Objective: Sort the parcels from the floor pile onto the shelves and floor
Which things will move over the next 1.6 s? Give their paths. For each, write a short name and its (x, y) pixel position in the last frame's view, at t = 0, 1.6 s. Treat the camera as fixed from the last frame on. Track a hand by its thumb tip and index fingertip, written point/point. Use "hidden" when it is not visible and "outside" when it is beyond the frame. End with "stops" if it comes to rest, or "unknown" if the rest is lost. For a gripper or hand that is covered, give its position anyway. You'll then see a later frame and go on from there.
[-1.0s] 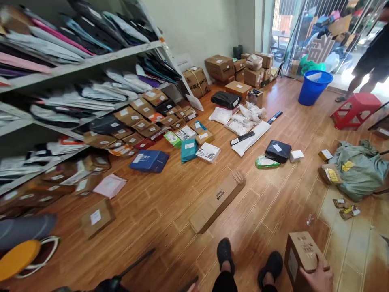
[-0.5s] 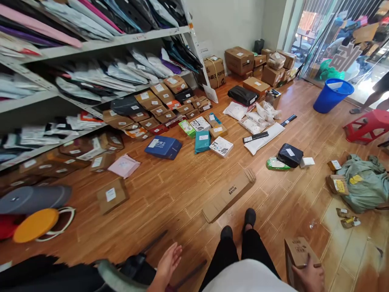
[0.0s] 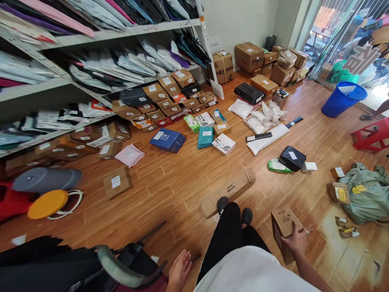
left hand: (184, 254)/(187, 248) (185, 266)/(187, 263)

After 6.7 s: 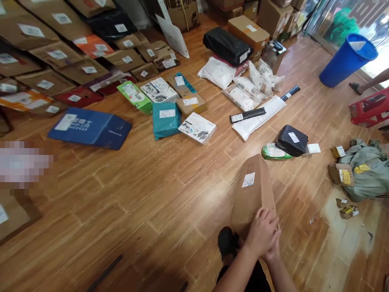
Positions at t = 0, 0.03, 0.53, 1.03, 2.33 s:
long brown cardboard box: (253, 195) (253, 194) (253, 179) (266, 138) (277, 128)
left hand: (278, 230)/(277, 217) (278, 230)/(277, 217) (252, 184)/(244, 177) (272, 122)/(268, 121) (248, 201)/(244, 202)
right hand: (274, 219)/(255, 220) (274, 219)/(255, 220) (267, 185)/(272, 177) (288, 133)/(294, 136) (263, 233)/(274, 231)

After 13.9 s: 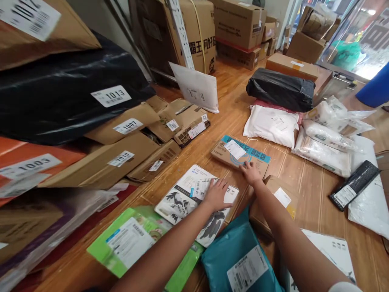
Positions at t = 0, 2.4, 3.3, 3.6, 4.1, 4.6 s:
white box with black ink artwork: (325, 258) (234, 166) (232, 176) (232, 169) stops
flat brown box with blue tape: (240, 156) hidden (256, 148) stops
right hand: (245, 171)/(240, 165) (225, 158)/(215, 138) (209, 184)/(206, 164) (275, 192)/(282, 177) (285, 220)/(259, 198) (281, 224)/(277, 184)

